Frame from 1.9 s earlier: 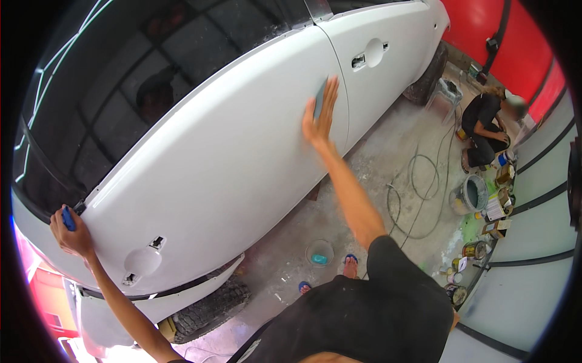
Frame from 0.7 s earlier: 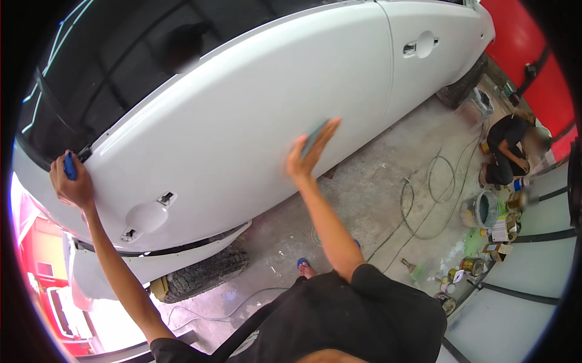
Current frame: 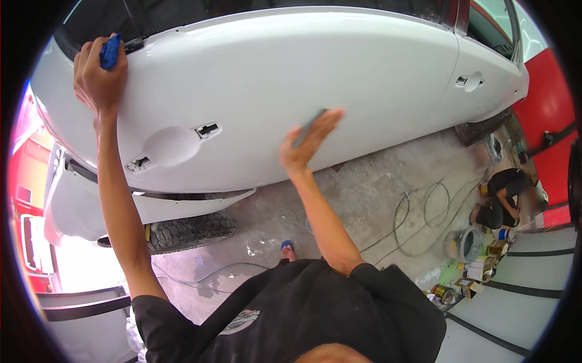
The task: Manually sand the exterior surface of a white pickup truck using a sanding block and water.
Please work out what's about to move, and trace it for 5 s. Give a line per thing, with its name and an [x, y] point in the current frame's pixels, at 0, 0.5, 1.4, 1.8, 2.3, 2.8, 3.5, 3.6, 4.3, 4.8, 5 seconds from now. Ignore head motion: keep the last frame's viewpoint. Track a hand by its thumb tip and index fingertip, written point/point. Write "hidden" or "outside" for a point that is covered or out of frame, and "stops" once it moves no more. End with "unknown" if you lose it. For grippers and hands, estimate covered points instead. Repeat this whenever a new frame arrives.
grey sandpaper-wrapped sanding block: [309, 128] [364, 96] [421, 94] [384, 73] [359, 94] [296, 115] [246, 127] [239, 128] [328, 93] [249, 80] [381, 82]
blue cloth: [110, 52] [109, 56] [102, 63] [103, 64] [120, 44] [134, 32] [143, 28] [137, 33] [128, 41] [120, 50] [131, 41]
left hand: [117, 38]/[110, 40] [115, 45]/[108, 44] [109, 47]/[105, 45] [108, 50]/[104, 51] [124, 34]/[116, 34] [136, 26]/[126, 27] [142, 24]/[131, 24] [139, 28]/[130, 27] [131, 32]/[122, 34] [125, 40]/[116, 41] [134, 32]/[125, 34]
right hand: [316, 120]/[354, 110] [358, 86]/[390, 86] [421, 85]/[433, 93] [375, 68]/[408, 61] [332, 88]/[365, 68] [298, 122]/[286, 101] [264, 126]/[237, 101] [249, 132]/[226, 105] [326, 105]/[320, 74] [257, 98]/[237, 61] [357, 84]/[375, 54]

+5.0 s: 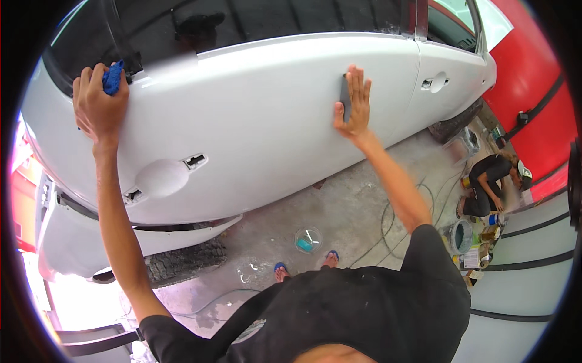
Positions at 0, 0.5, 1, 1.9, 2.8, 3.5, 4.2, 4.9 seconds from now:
grey sandpaper-wrapped sanding block: [346, 98] [305, 98] [285, 94] [291, 89] [332, 116] [321, 132] [385, 106] [397, 94]
blue cloth: [113, 78] [100, 91] [102, 87] [94, 91] [87, 99] [93, 91] [92, 92] [98, 96]
left hand: [116, 69]/[107, 71] [103, 81]/[95, 84] [108, 78]/[99, 81] [99, 81]/[91, 84] [93, 87]/[86, 89] [99, 78]/[91, 82] [97, 82]/[88, 86] [103, 82]/[95, 86]
right hand: [324, 103]/[337, 72] [301, 105]/[308, 71] [270, 102]/[280, 67] [318, 71]/[352, 56] [323, 115]/[351, 100] [311, 129]/[341, 119] [379, 99]/[391, 102] [391, 90]/[408, 94]

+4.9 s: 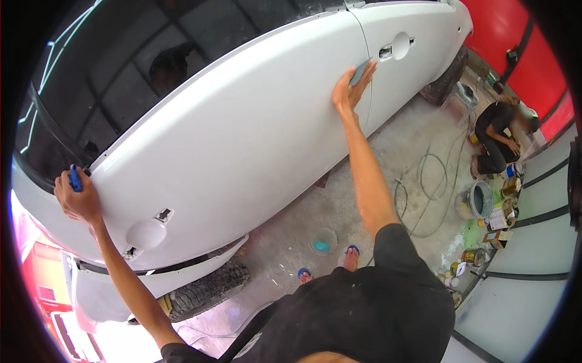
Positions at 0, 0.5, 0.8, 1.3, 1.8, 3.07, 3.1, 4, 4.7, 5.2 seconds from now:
grey sandpaper-wrapped sanding block: [360, 73] [351, 55] [351, 58] [349, 78] [353, 94] [341, 66] [341, 54] [328, 57] [267, 70] [341, 54]
blue cloth: [75, 179] [71, 187] [71, 186] [69, 194] [66, 195] [66, 194] [66, 192] [73, 179] [82, 168] [76, 172]
left hand: [75, 166]/[70, 171] [69, 175]/[65, 179] [68, 175]/[65, 178] [65, 180]/[65, 186] [63, 181]/[62, 187] [63, 178]/[61, 183] [63, 178]/[61, 183] [72, 166]/[68, 172] [81, 158]/[75, 162] [74, 163]/[68, 166]
right hand: [350, 71]/[374, 68] [343, 56]/[358, 35] [342, 57]/[364, 40] [343, 81]/[356, 55] [344, 94]/[358, 70] [336, 65]/[358, 48] [331, 52]/[354, 35] [318, 53]/[347, 45] [253, 67]/[288, 42] [323, 56]/[349, 51]

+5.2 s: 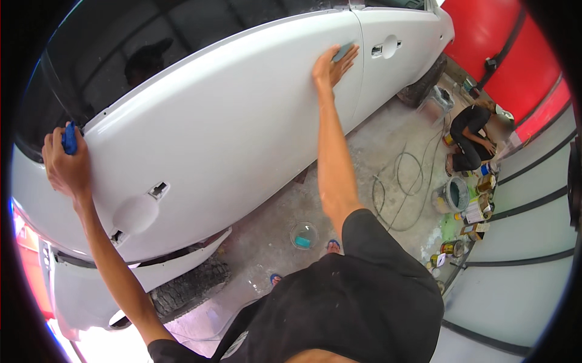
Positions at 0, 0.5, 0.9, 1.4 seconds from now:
grey sandpaper-wrapped sanding block: [343, 52] [313, 100] [309, 107] [289, 159]
blue cloth: [70, 138] [66, 138] [70, 139] [166, 185]
left hand: [70, 128]/[63, 130] [69, 125]/[64, 129] [72, 126]/[67, 129] [168, 167]/[169, 164]
right hand: [327, 51]/[349, 50] [305, 94]/[330, 88] [299, 101]/[327, 91] [288, 155]/[270, 152]

